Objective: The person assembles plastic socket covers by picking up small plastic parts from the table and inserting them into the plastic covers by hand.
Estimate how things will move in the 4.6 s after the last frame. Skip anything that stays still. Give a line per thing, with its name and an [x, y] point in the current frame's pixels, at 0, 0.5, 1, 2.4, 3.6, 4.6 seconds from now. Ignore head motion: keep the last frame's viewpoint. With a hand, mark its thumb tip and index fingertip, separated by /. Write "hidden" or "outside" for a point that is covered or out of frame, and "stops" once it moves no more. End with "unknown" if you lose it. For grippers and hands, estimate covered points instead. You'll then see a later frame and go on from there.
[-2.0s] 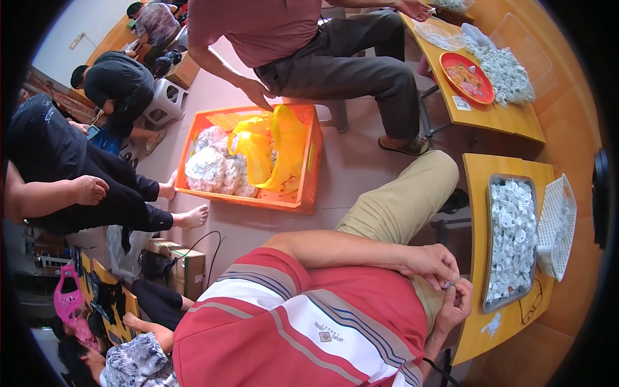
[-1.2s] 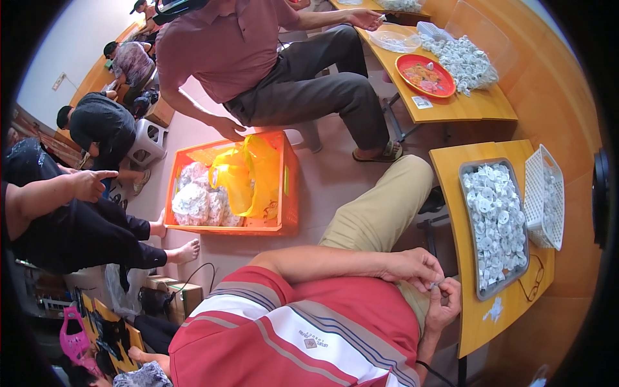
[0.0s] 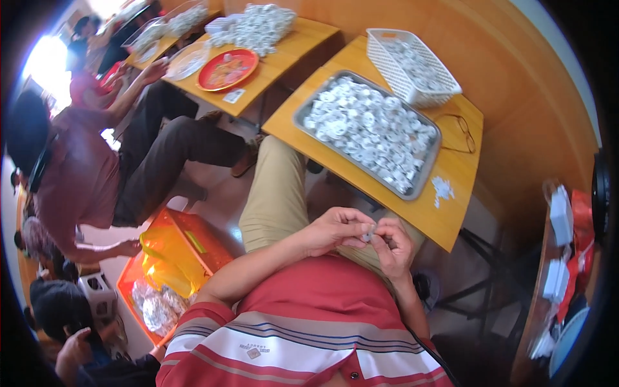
round white plastic socket cover: [368, 236] [375, 235] [390, 227] [392, 227] hidden hidden
left hand: [365, 225]/[373, 225] [373, 226]/[379, 228] [386, 219]/[393, 220] [391, 219]/[397, 221] [393, 108]/[396, 100] [396, 107]/[398, 104]
right hand: [374, 236]/[377, 232] [377, 238]/[383, 235] [391, 233]/[397, 229] [394, 231]/[400, 228] [408, 235]/[409, 235] [449, 215]/[452, 213]

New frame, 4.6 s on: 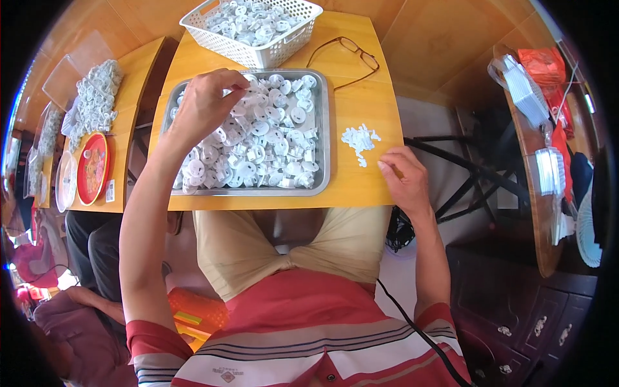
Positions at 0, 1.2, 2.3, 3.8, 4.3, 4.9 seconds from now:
round white plastic socket cover: hidden [259, 137] [276, 166] hidden [297, 197] [298, 202]
left hand: [240, 92]/[242, 86] [245, 144]/[241, 140] [260, 168]/[255, 163] unknown
right hand: [384, 164]/[386, 160] [366, 190]/[367, 183] [367, 188]/[375, 177] [366, 191]/[373, 173] [376, 185]/[379, 172] [369, 194]/[374, 180]

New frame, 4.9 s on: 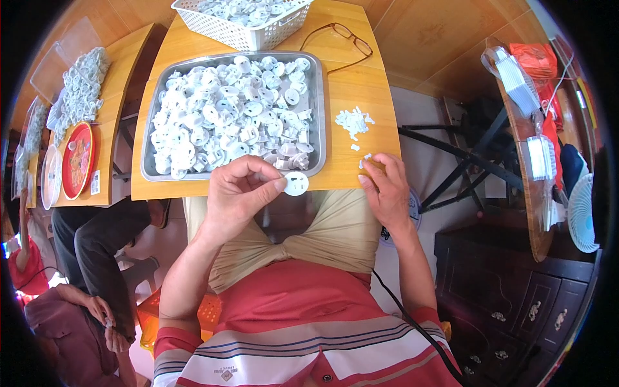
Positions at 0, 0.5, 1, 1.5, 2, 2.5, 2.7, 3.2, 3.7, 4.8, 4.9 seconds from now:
round white plastic socket cover: [295, 183] [303, 187] [306, 183] [317, 195] [314, 198] stops
small white plastic insert: [361, 164] [358, 176] [357, 193] [346, 195] [334, 198] [320, 200] [316, 201] [311, 201] [311, 201] [311, 199] hidden
left hand: [281, 184]/[278, 178] [287, 188]/[284, 182] [292, 183]/[290, 180] [304, 198]/[305, 186] [299, 199]/[306, 187] [299, 205]/[299, 189] [301, 208]/[298, 191] [299, 207]/[297, 192] [300, 208]/[298, 195] stops
right hand: [364, 178]/[368, 163] [357, 193]/[360, 178] [355, 196]/[360, 192] [329, 187]/[333, 182] [325, 187]/[329, 184] [321, 201]/[327, 195] [318, 200]/[325, 194] [312, 204]/[319, 197] [313, 203]/[320, 195] stops

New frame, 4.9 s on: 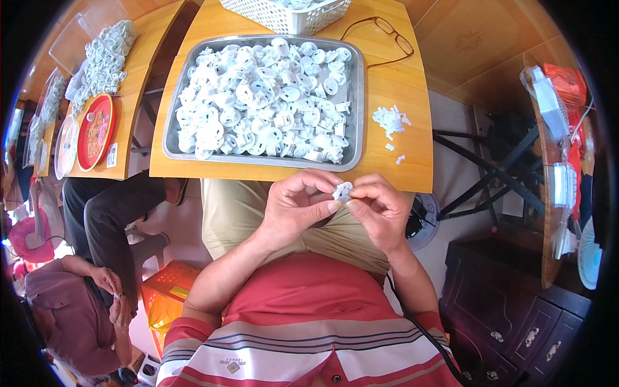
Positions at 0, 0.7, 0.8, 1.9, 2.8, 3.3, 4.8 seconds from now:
round white plastic socket cover: [342, 192] [343, 194] [343, 194] [342, 202] [344, 204] stops
left hand: [332, 205]/[332, 192] [334, 208]/[335, 194] [335, 208]/[335, 194] [334, 213]/[334, 199] [335, 216]/[335, 202] stops
right hand: [347, 202]/[352, 195] [350, 203]/[352, 199] [350, 203]/[352, 199] [397, 169]/[402, 160] [393, 179]/[398, 170] [406, 174]/[402, 162] [411, 185]/[413, 180]

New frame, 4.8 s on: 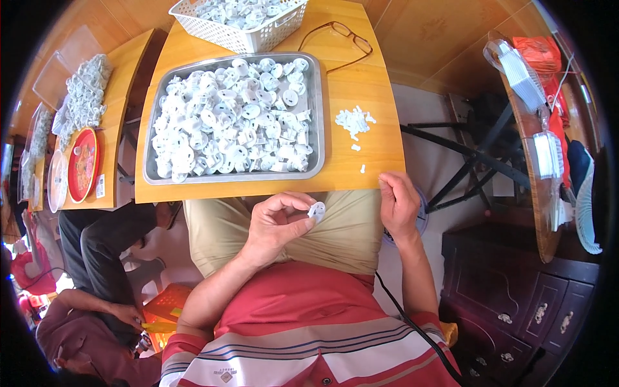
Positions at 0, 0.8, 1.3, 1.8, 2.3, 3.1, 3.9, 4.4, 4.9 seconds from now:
round white plastic socket cover: [316, 212] [317, 208] [319, 207] [322, 206] [323, 204] [311, 174] hidden hidden hidden
small white plastic insert: hidden [376, 169] [378, 168] [375, 165] [374, 164] [374, 164] [374, 165] [365, 197] [359, 213]
left hand: [310, 224]/[309, 210] [311, 221]/[307, 206] [312, 218]/[310, 205] [314, 217]/[312, 203] [316, 214]/[313, 204] [304, 189]/[301, 175] [265, 10]/outside [359, 199]/[360, 193] [354, 212]/[352, 213]
right hand: [383, 182]/[384, 177] [380, 169]/[383, 165] [382, 169]/[383, 165] [378, 166]/[383, 164] [377, 164]/[382, 163] [376, 166]/[382, 165] [379, 166]/[383, 167] [363, 200]/[365, 199] [359, 214]/[359, 215]

